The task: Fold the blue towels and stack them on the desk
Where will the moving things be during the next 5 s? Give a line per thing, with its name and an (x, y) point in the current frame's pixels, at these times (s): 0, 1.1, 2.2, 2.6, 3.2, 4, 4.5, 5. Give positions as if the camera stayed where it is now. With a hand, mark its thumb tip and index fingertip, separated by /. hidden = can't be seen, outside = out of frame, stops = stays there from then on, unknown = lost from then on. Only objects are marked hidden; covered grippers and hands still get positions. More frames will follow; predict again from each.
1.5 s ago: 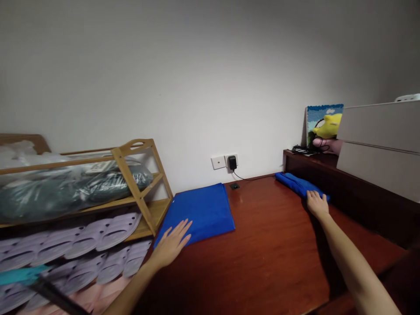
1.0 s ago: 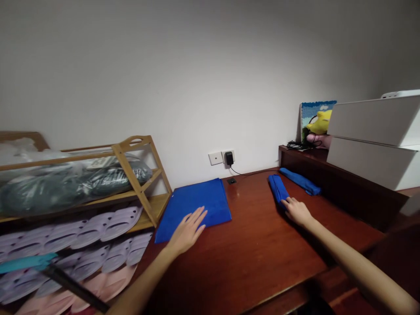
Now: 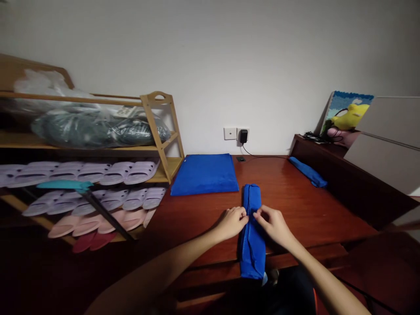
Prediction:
dark blue towel: (253, 230) (258, 233) (254, 229) (246, 233) (238, 235) (239, 234) (241, 231) (240, 227)
left hand: (247, 217)/(245, 221) (245, 211)/(242, 216) (216, 215)/(210, 220) (217, 220)/(219, 204) (192, 231)/(195, 213) (169, 239)/(174, 217) (165, 223)/(169, 215) (173, 203)/(171, 204)
right hand: (254, 215)/(255, 222) (270, 211)/(272, 219) (294, 215)/(295, 218) (274, 216)/(273, 200) (283, 220)/(281, 203) (302, 219)/(298, 202) (306, 209)/(303, 196) (296, 203)/(295, 192)

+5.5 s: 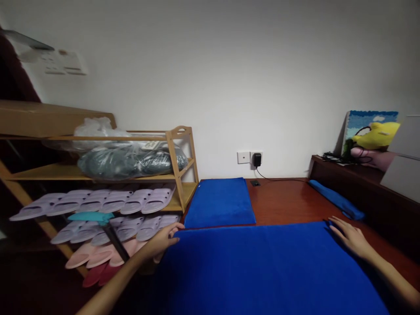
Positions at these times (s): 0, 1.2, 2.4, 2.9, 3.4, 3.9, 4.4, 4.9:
dark blue towel: (262, 270) (258, 253) (260, 266) (269, 263) (268, 269) (274, 266) (285, 264) (302, 275)
left hand: (181, 237)/(184, 229) (196, 233)/(198, 217) (183, 309)/(195, 270) (183, 307)/(196, 270) (266, 212)/(263, 212) (264, 215)/(262, 216) (269, 207)/(268, 206) (276, 194)/(279, 189)
right hand: (331, 229)/(327, 219) (309, 212)/(307, 203) (357, 281)/(345, 251) unknown

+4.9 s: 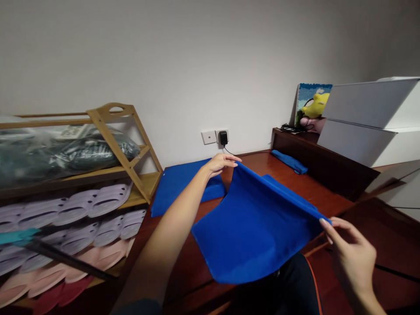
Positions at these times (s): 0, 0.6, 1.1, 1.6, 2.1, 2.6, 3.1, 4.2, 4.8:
dark blue towel: (261, 223) (271, 201) (283, 177) (283, 220) (268, 217) (267, 213) (267, 215) (261, 205) (251, 197)
left hand: (238, 167)/(241, 161) (225, 150)/(224, 148) (199, 123)/(196, 124) (208, 148)/(206, 150) (232, 173)/(231, 175) (230, 177)/(232, 178) (251, 181)/(245, 174) (234, 176)/(233, 175) (214, 161)/(211, 161)
right hand: (322, 224)/(328, 224) (343, 166)/(342, 163) (404, 124)/(399, 117) (371, 149)/(365, 151) (297, 170)/(297, 173) (278, 176)/(279, 177) (263, 180)/(263, 173) (276, 172)/(276, 173) (284, 151)/(282, 151)

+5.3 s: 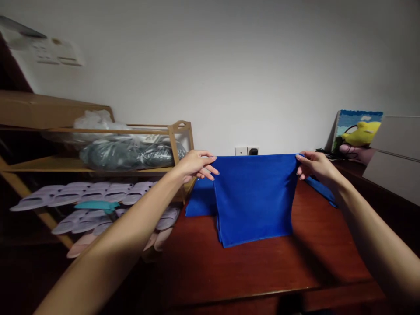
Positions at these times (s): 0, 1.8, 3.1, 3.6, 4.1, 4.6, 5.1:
dark blue towel: (255, 198) (223, 197) (220, 192) stops
left hand: (219, 159)/(216, 160) (207, 175)/(204, 170) (213, 199)/(210, 193) (211, 200)/(209, 194) stops
right hand: (295, 156)/(296, 162) (232, 174)/(234, 170) (224, 199)/(227, 191) (230, 200)/(232, 192) (257, 196)/(257, 188) (328, 201)/(333, 196) (321, 203)/(321, 204)

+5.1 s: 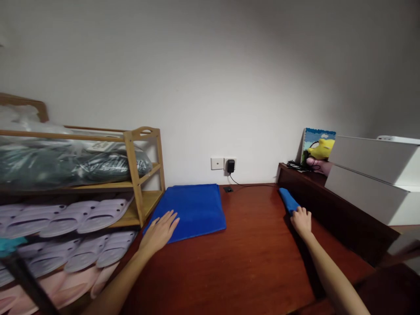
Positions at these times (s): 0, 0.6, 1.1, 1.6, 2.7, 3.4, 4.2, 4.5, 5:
lighter blue stained towel: (289, 201) (280, 215) (265, 239) (251, 258) (225, 292) (231, 291) (228, 295) (232, 292) (227, 311)
left hand: (176, 223)/(177, 214) (176, 223)/(178, 213) (175, 220)/(177, 214) (220, 295)/(234, 280) (166, 313)/(181, 295) (189, 290)/(196, 277) (173, 290)/(180, 295) (163, 310)/(172, 310) (167, 285)/(170, 291)
right hand: (294, 216)/(295, 216) (273, 233)/(278, 234) (243, 279)/(249, 257) outside/(221, 293) (268, 304)/(261, 298) outside (231, 290)/(225, 276) (181, 314)/(180, 296) (186, 272)/(186, 276)

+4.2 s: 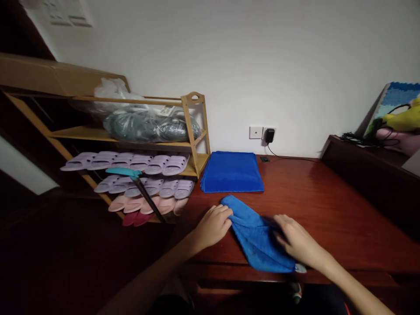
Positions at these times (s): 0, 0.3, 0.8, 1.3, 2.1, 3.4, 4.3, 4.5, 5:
lighter blue stained towel: (259, 236) (262, 236) (256, 245) (249, 245) (265, 234) (270, 233) (273, 232) (274, 234) (267, 233)
left hand: (226, 219)/(231, 223) (221, 228)/(226, 230) (223, 214)/(224, 219) (238, 211)/(236, 204) (215, 205)/(214, 198) (214, 225)/(218, 205) (206, 226)/(213, 205) (204, 224)/(211, 206) (200, 195)/(199, 193)
right hand: (271, 231)/(266, 221) (233, 234)/(231, 224) (235, 210)/(235, 213) (240, 197)/(235, 203) (296, 200)/(295, 202) (316, 221)/(311, 205) (335, 221)/(330, 205) (338, 215)/(335, 203) (327, 200)/(330, 193)

